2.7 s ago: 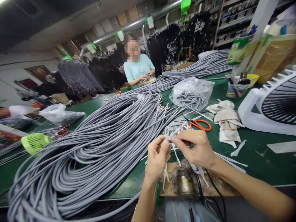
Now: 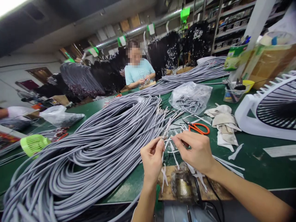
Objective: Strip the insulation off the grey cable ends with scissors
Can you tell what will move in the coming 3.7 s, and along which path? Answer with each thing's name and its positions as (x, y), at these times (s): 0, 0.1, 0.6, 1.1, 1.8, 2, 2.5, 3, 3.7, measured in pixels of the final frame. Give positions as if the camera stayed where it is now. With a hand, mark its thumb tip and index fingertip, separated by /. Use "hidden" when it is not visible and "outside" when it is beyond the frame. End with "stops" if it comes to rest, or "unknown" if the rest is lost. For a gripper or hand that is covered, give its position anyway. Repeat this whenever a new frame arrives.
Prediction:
grey cable with stripped end: (165, 141) (165, 141) (167, 142) (163, 145) (170, 148) (167, 141) (165, 138) (169, 141) (165, 140)
left hand: (164, 140)/(166, 139) (165, 141)/(167, 139) (168, 143)/(170, 138) (166, 145)/(169, 137) (179, 146)/(176, 140) (169, 142)/(171, 137) (165, 143)/(163, 135) (172, 145)/(171, 139) (164, 141)/(166, 147)
right hand: (175, 138)/(175, 142) (174, 138)/(174, 142) (173, 144)/(172, 148) (170, 145)/(170, 151) (179, 127)/(185, 138) (178, 127)/(180, 137) (175, 139)/(176, 146) (175, 138)/(176, 147) (176, 137)/(175, 140)

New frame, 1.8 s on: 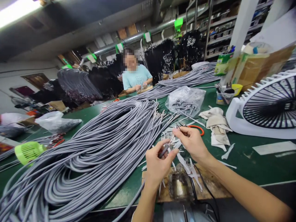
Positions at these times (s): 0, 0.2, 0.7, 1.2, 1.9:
grey cable with stripped end: (166, 149) (162, 143) (160, 140) (164, 143) (161, 142)
left hand: (173, 148)/(171, 142) (164, 143)/(166, 139) (161, 145)/(159, 137) (167, 146)/(166, 141) (159, 143)/(162, 149)
right hand: (173, 129)/(179, 139) (172, 129)/(175, 139) (170, 140)/(170, 147) (169, 140)/(170, 149) (170, 139)/(170, 142)

